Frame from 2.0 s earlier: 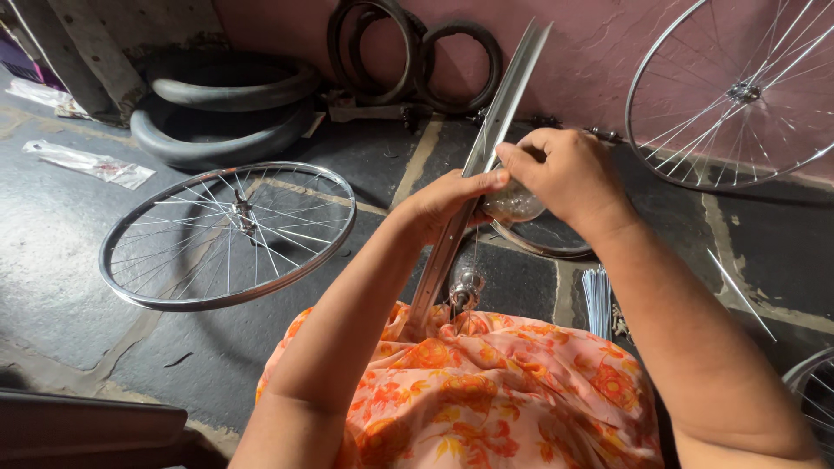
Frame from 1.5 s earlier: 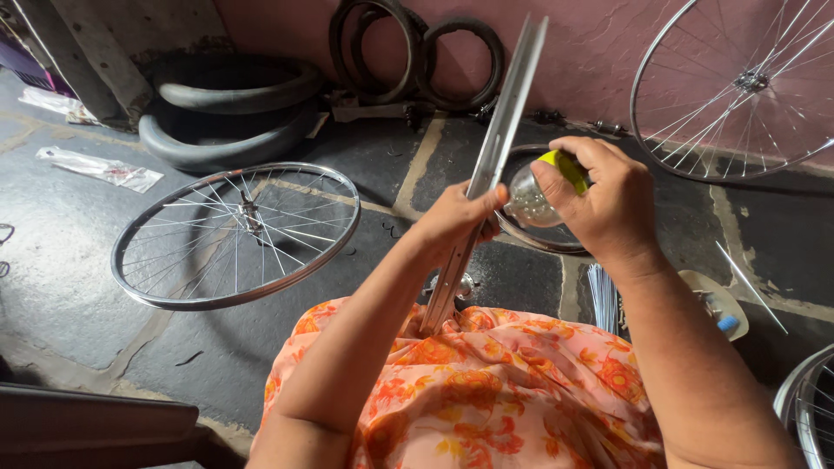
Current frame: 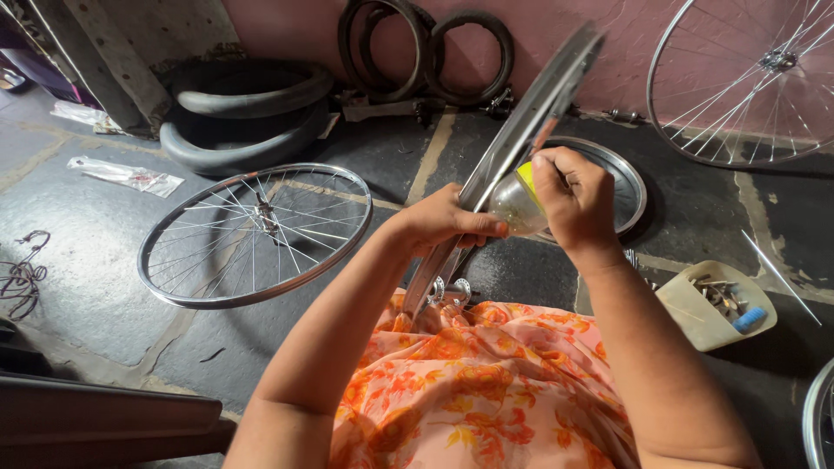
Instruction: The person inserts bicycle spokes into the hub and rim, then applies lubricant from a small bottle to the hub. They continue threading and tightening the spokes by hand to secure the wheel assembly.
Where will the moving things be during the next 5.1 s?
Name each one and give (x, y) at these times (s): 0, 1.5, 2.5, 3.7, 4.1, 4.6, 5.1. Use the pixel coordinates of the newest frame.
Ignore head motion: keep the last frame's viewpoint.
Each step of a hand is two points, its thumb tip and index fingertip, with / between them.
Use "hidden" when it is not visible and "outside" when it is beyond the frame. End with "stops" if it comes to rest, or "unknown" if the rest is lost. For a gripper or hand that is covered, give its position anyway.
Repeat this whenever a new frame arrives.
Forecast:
silver bicycle rim being laced: (495, 172) (471, 183) (467, 194) (450, 208) (453, 212) (467, 221) (448, 239)
chrome wheel hub with spokes: (450, 293) (462, 296) (490, 277) (473, 291) (470, 292) (471, 304) (461, 317)
small clear plastic jar: (519, 205) (567, 241) (555, 309) (559, 306) (552, 299) (553, 299) (533, 405)
yellow jar lid: (533, 181) (578, 236) (554, 303) (559, 301) (557, 294) (583, 296) (530, 414)
left hand: (503, 229)/(496, 223) (477, 201)/(488, 200) (487, 187)/(483, 183) (463, 198)/(461, 194) (467, 204)/(465, 202) (499, 212)/(499, 205) (475, 231)/(486, 220)
right hand: (540, 160)/(531, 164) (563, 264)/(584, 220) (543, 312)/(554, 275) (542, 311)/(571, 287) (544, 307)/(568, 284) (558, 334)/(572, 268) (541, 462)/(516, 377)

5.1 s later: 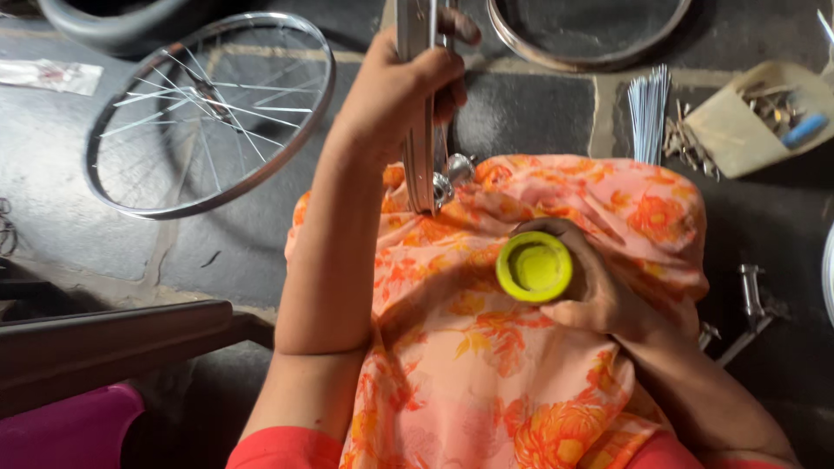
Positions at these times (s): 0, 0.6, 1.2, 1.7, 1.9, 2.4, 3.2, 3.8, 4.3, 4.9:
silver bicycle rim being laced: (420, 78) (419, 88) (416, 83) (414, 81) (414, 82) (414, 86) (414, 66) (407, 37) (399, 27) (406, 27)
chrome wheel hub with spokes: (450, 177) (450, 181) (447, 180) (447, 180) (447, 182) (445, 184) (447, 180) (456, 149) (460, 132) (461, 134)
small clear plastic jar: (537, 258) (524, 286) (529, 287) (530, 291) (525, 289) (532, 281) (576, 262) (568, 119) (563, 133) (568, 135)
yellow jar lid: (534, 267) (520, 297) (526, 298) (529, 302) (524, 299) (533, 290) (588, 254) (577, 89) (575, 94) (680, 173)
left hand: (455, 58)/(469, 39) (452, 59)/(470, 37) (450, 62)/(465, 33) (447, 64)/(461, 34) (447, 67)/(460, 36) (446, 73)/(460, 39) (440, 76)/(451, 45) (435, 101)/(445, 61) (424, 122)/(432, 79) (430, 114)/(437, 68)
right hand: (546, 311)/(519, 232) (569, 292)/(521, 240) (550, 356)/(519, 242) (538, 356)/(514, 258) (556, 319)/(507, 259) (541, 334)/(521, 253) (571, 301)/(583, 218) (547, 131)/(577, 90) (552, 143)/(574, 97) (607, 162)/(628, 122)

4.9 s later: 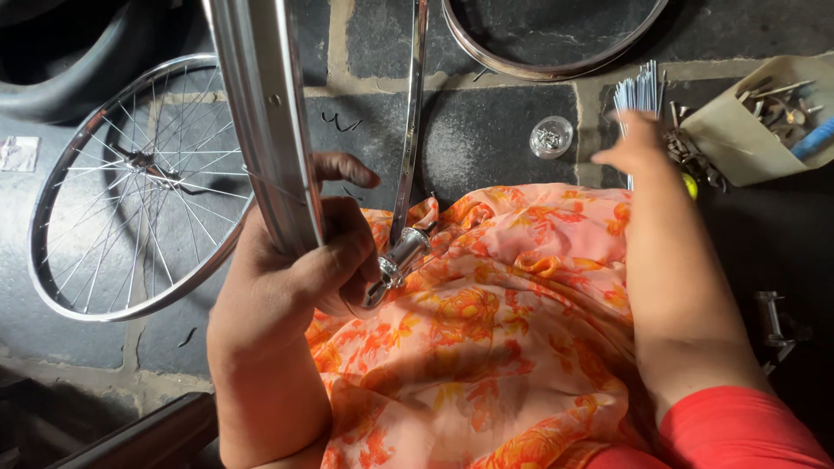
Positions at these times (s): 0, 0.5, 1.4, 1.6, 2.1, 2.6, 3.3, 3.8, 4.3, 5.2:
silver bicycle rim being laced: (310, 143) (303, 147) (315, 143) (311, 142) (328, 131) (340, 130) (369, 52) outside outside (365, 6)
chrome wheel hub with spokes: (401, 257) (400, 255) (404, 254) (402, 255) (404, 258) (401, 269) (415, 238) (423, 215) (422, 217) (408, 227)
small clear plastic jar: (551, 137) (551, 137) (587, 111) (588, 111) (607, 90) (828, 268) hidden hidden hidden hidden
left hand: (358, 245)/(362, 175) (353, 244)/(357, 174) (361, 261)/(362, 178) (357, 261)/(358, 176) (367, 245)/(366, 167) (377, 203)/(380, 136) (413, 108)/(411, 64) (432, 71)/(428, 74) (445, 90)/(438, 84) (423, 90)/(422, 87)
right hand: (597, 164)/(617, 116) (558, 123)/(557, 139) (601, 100)/(594, 124) (600, 105)/(594, 122) (639, 78)/(614, 106) (813, 271)/outside (560, 159)/(568, 145) (560, 162)/(560, 143) (557, 148)/(551, 143) (522, 44)/(513, 21)

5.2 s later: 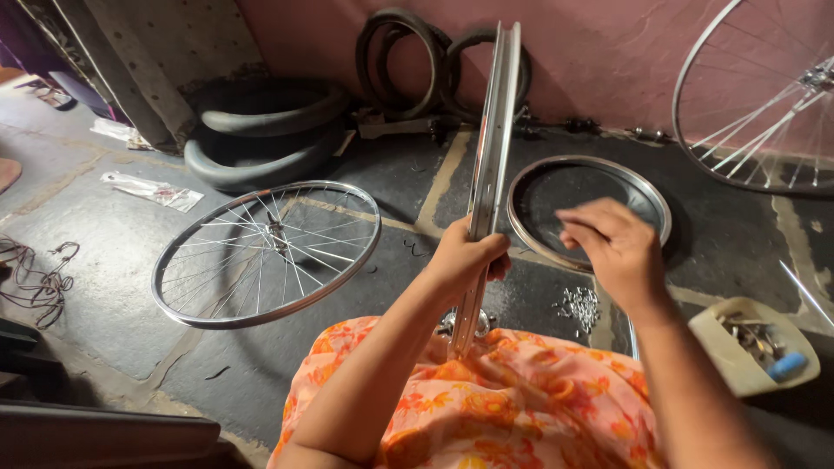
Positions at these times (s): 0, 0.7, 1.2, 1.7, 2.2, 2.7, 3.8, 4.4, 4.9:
silver bicycle rim being laced: (487, 189) (510, 219) (512, 219) (505, 218) (499, 213) (474, 251) (447, 231) (459, 235) (467, 226)
chrome wheel hub with spokes: (467, 324) hidden hidden hidden hidden (474, 352) (485, 271) (506, 271) (502, 248)
left hand: (506, 239)/(504, 238) (550, 236)/(543, 230) (550, 245)/(546, 237) (538, 248)/(535, 239) (528, 250)/(523, 247) (505, 251)/(505, 249) (455, 128)/(461, 132) (497, 136)/(499, 145) (495, 124)/(472, 116)
right hand: (571, 233)/(568, 221) (535, 176)/(525, 159) (510, 173)/(521, 168) (507, 188)/(525, 178) (497, 197)/(510, 187) (508, 214)/(530, 203) (495, 276)/(496, 259) (487, 296)/(484, 286) (469, 267)/(459, 265)

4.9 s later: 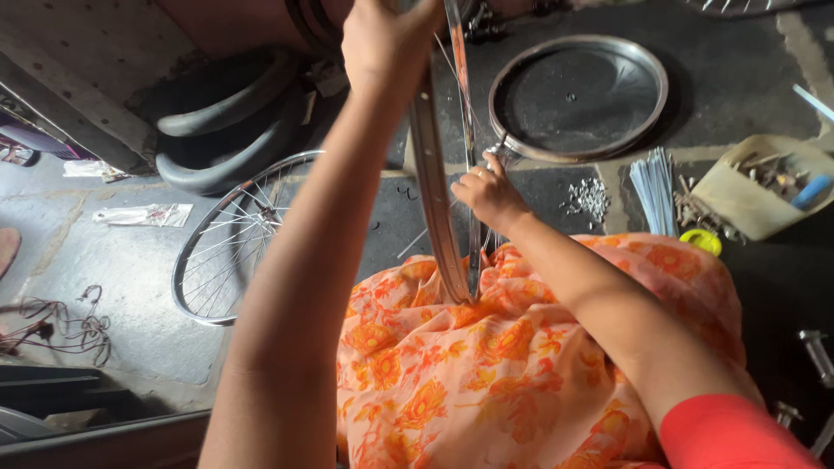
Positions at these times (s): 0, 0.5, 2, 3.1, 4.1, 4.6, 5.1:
silver bicycle rim being laced: (446, 143) (465, 103) (465, 118) (451, 154) (428, 157) (404, 153) (404, 150)
chrome wheel hub with spokes: (493, 159) (497, 146) (510, 181) (497, 209) (477, 204) (477, 178) (480, 184)
left hand: (441, 19)/(415, 19) (461, 229)/(452, 203) (499, 206)/(473, 184) (479, 229)/(472, 195) (449, 224)/(436, 194) (390, 178)/(379, 152) (394, 192)/(382, 159)
right hand: (466, 189)/(455, 190) (482, 168)/(470, 164) (514, 158)/(508, 145) (537, 199)/(525, 163) (493, 203)/(499, 169) (494, 170)/(506, 150) (502, 173)/(521, 150)

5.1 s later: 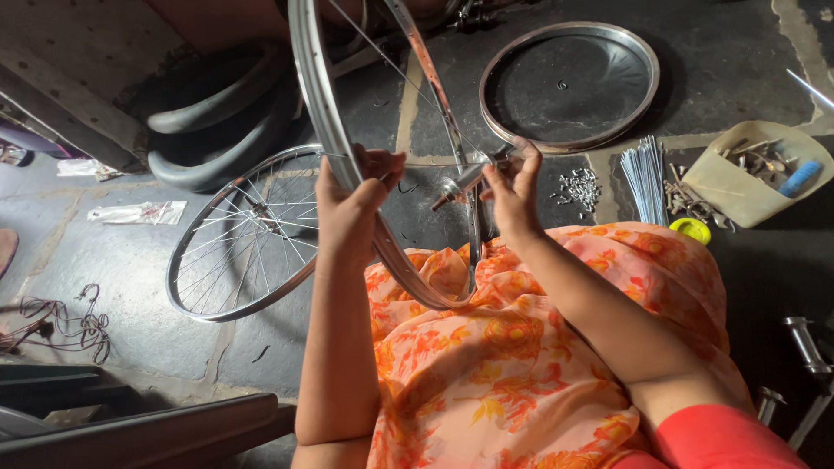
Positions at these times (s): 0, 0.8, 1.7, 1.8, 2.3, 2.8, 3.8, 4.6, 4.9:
silver bicycle rim being laced: (388, 146) (432, 139) (428, 144) (422, 143) (431, 116) (424, 120) (443, 105) (465, 117) (469, 117)
chrome wheel hub with spokes: (469, 177) (494, 168) (458, 159) (461, 158) (457, 127) (462, 132) (485, 151) (508, 140) (515, 140)
left hand: (379, 188)/(366, 155) (438, 214)/(436, 152) (431, 209)/(428, 143) (428, 203)/(424, 135) (434, 131)/(417, 72) (431, 151)/(419, 81) (473, 191)/(453, 132) (491, 227)/(468, 161) (494, 228)/(469, 162)
right hand: (491, 166)/(510, 142) (500, 145)/(504, 126) (487, 193)/(478, 186) (487, 191)/(480, 186) (471, 161)/(468, 159) (482, 153)/(479, 147) (497, 145)/(501, 138) (518, 153)/(514, 147) (525, 148)/(523, 147)

